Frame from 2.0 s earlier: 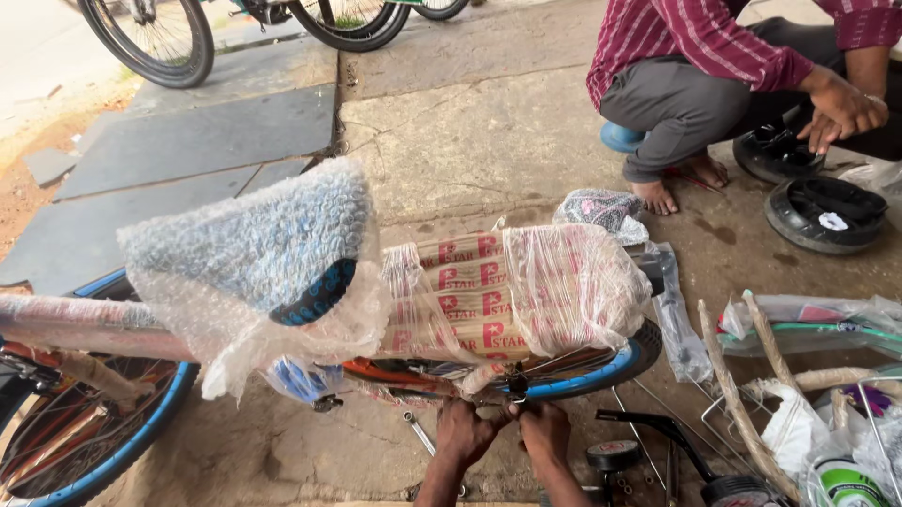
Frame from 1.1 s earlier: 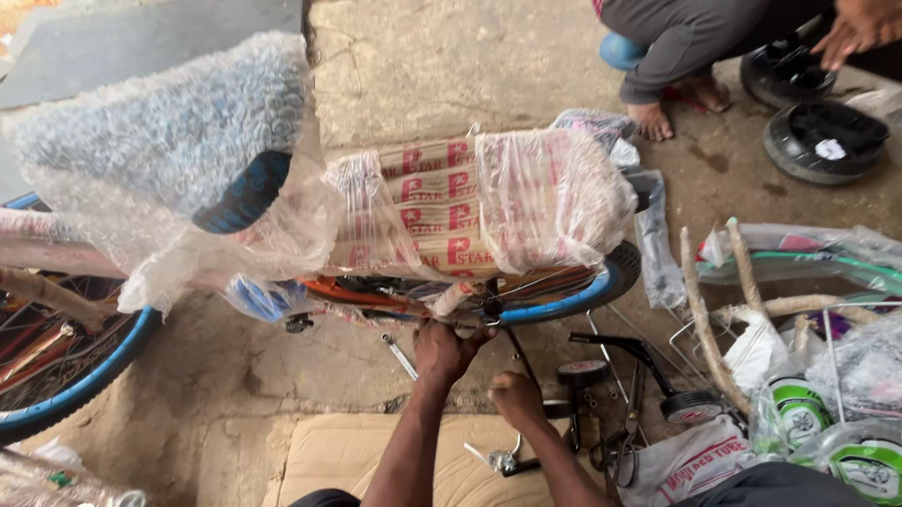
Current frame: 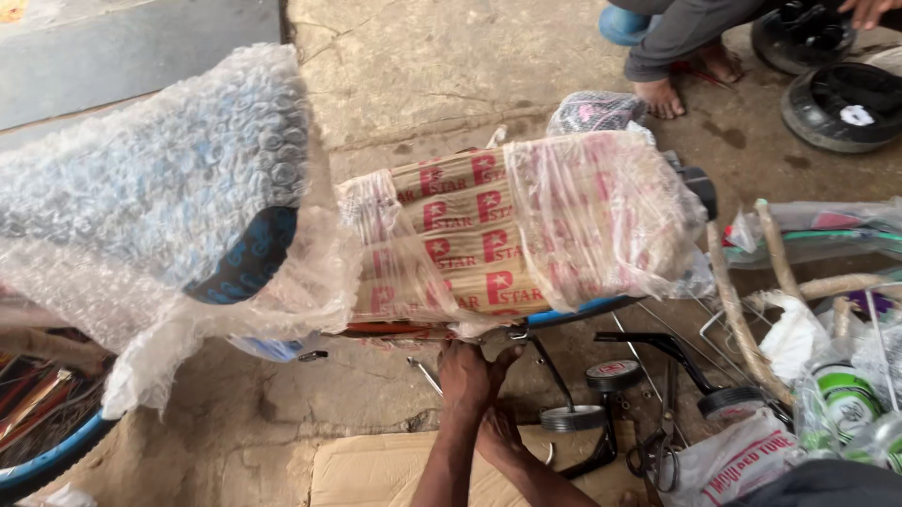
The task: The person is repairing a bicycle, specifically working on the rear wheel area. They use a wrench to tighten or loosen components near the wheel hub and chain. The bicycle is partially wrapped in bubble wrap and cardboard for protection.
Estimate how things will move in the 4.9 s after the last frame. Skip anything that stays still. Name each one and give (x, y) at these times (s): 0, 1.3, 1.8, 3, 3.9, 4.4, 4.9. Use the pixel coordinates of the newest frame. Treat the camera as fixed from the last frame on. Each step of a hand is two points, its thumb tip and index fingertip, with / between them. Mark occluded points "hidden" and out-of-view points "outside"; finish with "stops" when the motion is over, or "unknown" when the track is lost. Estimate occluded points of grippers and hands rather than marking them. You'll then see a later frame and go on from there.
wrapped orange bicycle with blue rims: (359, 275) (365, 252) (361, 248) (372, 262) (372, 257) (371, 258) (364, 256)
metal ring wrench: (431, 382) (583, 341) (488, 362) (574, 336) (525, 353) (583, 343) (571, 333)
left hand: (520, 354)/(481, 347) (520, 346)/(479, 312) (512, 340)/(478, 303) (527, 346)/(484, 312) (511, 343)/(480, 305) (522, 343)/(481, 306) (512, 345)/(481, 323)
right hand: (452, 400)/(457, 384) (629, 345)/(619, 339) (493, 345)/(490, 339) (590, 315)/(578, 320) (506, 339)/(510, 333) (592, 317)/(580, 319) (546, 316)/(536, 317)

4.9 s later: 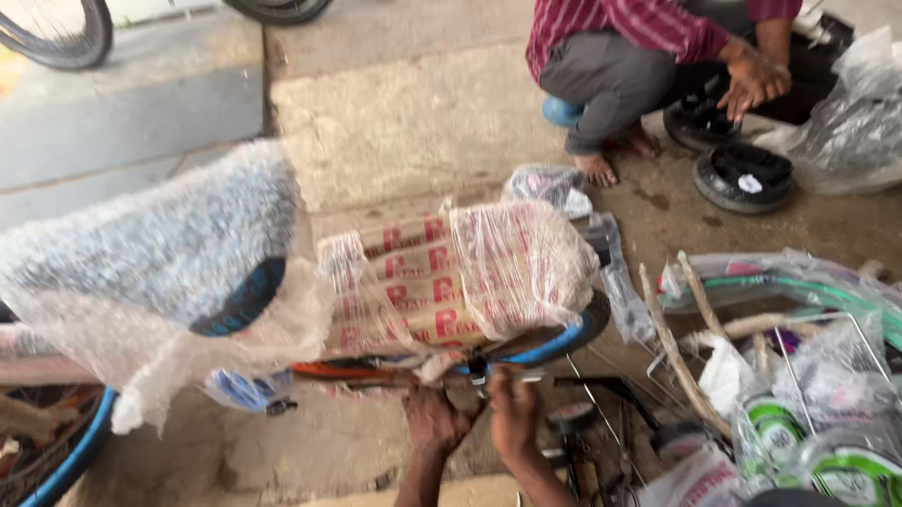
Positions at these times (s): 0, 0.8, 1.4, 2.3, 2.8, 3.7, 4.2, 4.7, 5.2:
metal ring wrench: (519, 379) (521, 387) (529, 381) (530, 397) (457, 418) (415, 414) (505, 489) outside outside
left hand: (475, 401)/(444, 380) (484, 405)/(446, 367) (477, 396)/(446, 363) (481, 396)/(448, 361) (481, 404)/(446, 361) (476, 397)/(449, 363) (462, 397)/(450, 370) (465, 397)/(456, 370) (464, 402)/(450, 376)
right hand: (503, 369)/(494, 371) (533, 367)/(513, 374) (537, 376)/(525, 372) (568, 385)/(549, 383) (456, 413)/(457, 398) (427, 411)/(431, 394) (485, 426)/(486, 453) (479, 377)/(477, 384) (483, 383)/(481, 393)

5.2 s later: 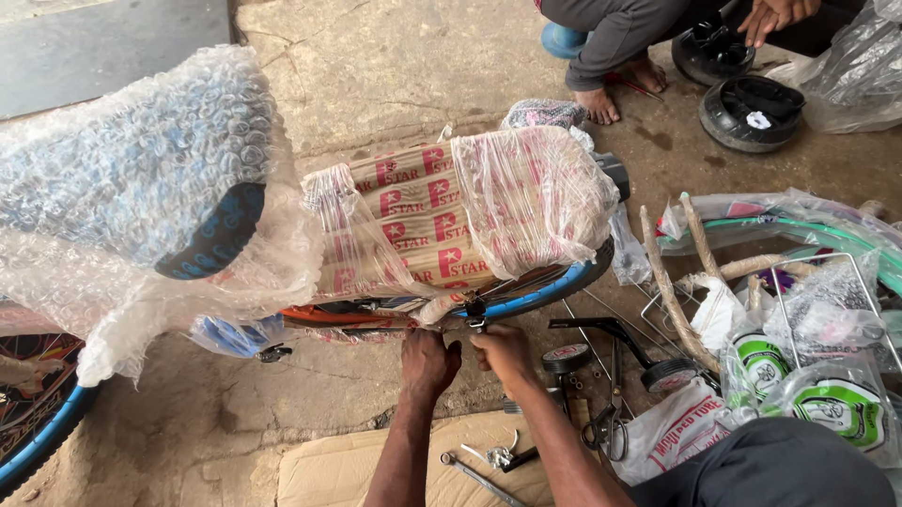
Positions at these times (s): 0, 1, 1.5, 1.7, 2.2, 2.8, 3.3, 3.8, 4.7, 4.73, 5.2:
wrapped orange bicycle with blue rims: (321, 258) (323, 258) (303, 260) (302, 261) (325, 259) (331, 263) stops
white training wheel with black bracket: (513, 404) (513, 404) (513, 404) (513, 404) (513, 404) (513, 404) (513, 404) (513, 404) (513, 404) (513, 404) (517, 375)
right hand: (475, 328)/(473, 338) (497, 326)/(481, 343) (480, 319)/(481, 322) (485, 319)/(469, 325) (488, 322)/(477, 321) (494, 329)/(490, 326) (489, 327)/(473, 333) (500, 322)/(478, 329) (501, 311)/(469, 319) (501, 310)/(470, 318) (492, 297)/(477, 295)

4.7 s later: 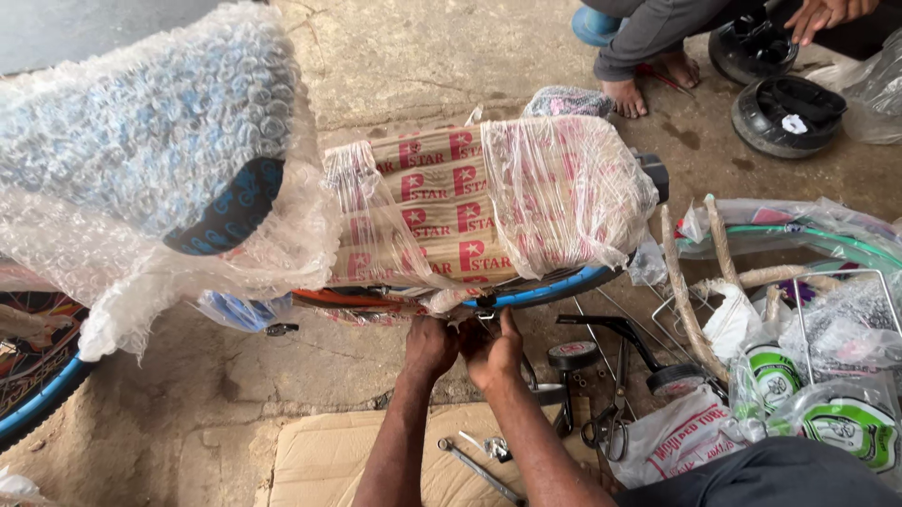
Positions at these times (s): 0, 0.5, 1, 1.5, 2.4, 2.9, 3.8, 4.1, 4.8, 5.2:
wrapped orange bicycle with blue rims: (338, 239) (340, 244) (342, 240) (333, 242) (326, 238) (335, 257) (332, 244) (322, 242) (337, 229) (330, 221)
white training wheel with black bracket: (544, 392) (545, 390) (523, 395) (528, 397) (536, 455) (504, 429) (479, 463) (450, 434) (470, 438) (470, 438)
metal axle nut: hidden hidden hidden hidden hidden hidden hidden hidden (571, 364) (602, 364)
square metal axle washer: (485, 314) (487, 315) hidden hidden hidden hidden hidden hidden hidden (555, 382)
left hand: (457, 328)/(448, 307) (451, 329)/(450, 308) (468, 304)/(464, 288) (463, 308)/(462, 299) (464, 317)/(466, 306) (464, 313)/(464, 305) (465, 309)/(465, 298) (466, 309)/(462, 301) (466, 303)/(464, 293) (465, 297)/(461, 286)
right hand: (510, 302)/(478, 307) (502, 288)/(487, 284) (490, 326)/(494, 303) (473, 312)/(468, 302) (462, 335)/(470, 326) (468, 336)/(478, 334) (489, 338)/(484, 345) (506, 376)/(519, 383) (577, 376)/(570, 346) (622, 356)/(604, 336)

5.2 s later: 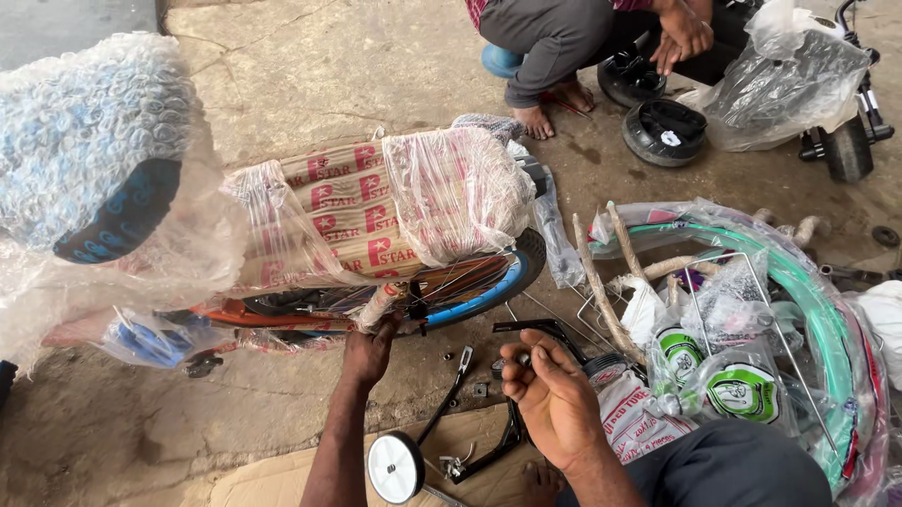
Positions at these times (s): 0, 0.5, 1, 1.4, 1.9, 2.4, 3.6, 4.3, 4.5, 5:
wrapped orange bicycle with blue rims: (251, 253) (246, 260) (245, 257) (244, 256) (237, 265) (234, 264) (237, 265) (234, 267) (232, 268) (243, 266)
metal axle nut: (524, 361) (529, 355) (540, 373) (541, 357) (567, 357) (599, 361) (634, 347) (637, 344) (609, 338) (563, 349)
right hand: (540, 350)/(523, 334) (532, 364)/(523, 332) (537, 380)/(533, 354) (564, 357)/(536, 350) (588, 361)/(577, 358) (607, 383)/(615, 355) (659, 355)/(637, 341) (670, 352)/(636, 333) (634, 343)/(605, 328) (589, 345)/(560, 339)

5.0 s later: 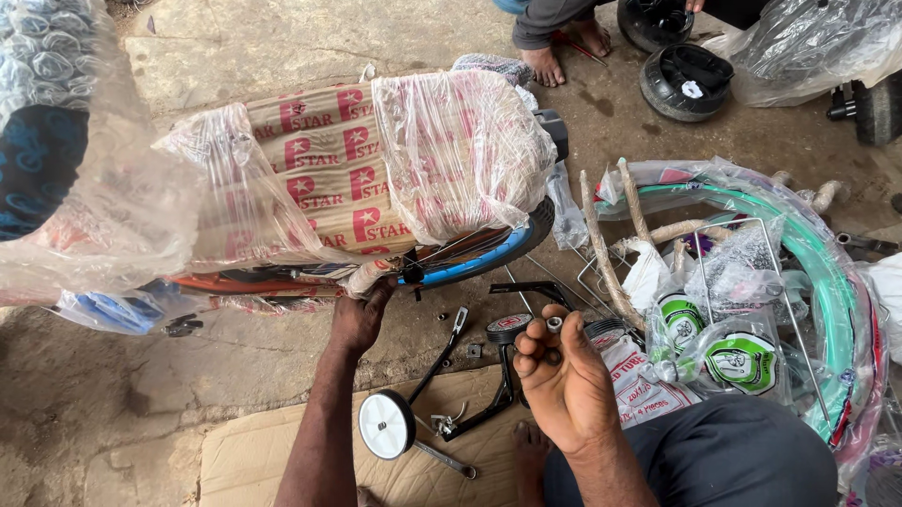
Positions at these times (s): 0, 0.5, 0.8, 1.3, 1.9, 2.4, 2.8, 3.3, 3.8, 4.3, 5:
wrapped orange bicycle with blue rims: (211, 218) (213, 218) (223, 214) (247, 217) (245, 223) (239, 226) (240, 226) (228, 229) (226, 229) (235, 230) (222, 227)
metal axle nut: (554, 324) (532, 332) (487, 342) (441, 353) (428, 324) (416, 298) stops
right hand: (583, 322)/(552, 314) (549, 342)/(539, 332) (450, 405)/(451, 412) (441, 360)/(436, 347) (475, 313)/(473, 301) (417, 305)/(418, 288) (424, 310)/(430, 292) (419, 305)/(425, 293) (417, 301)/(425, 296) (424, 299)/(423, 298) (424, 293)/(422, 289)

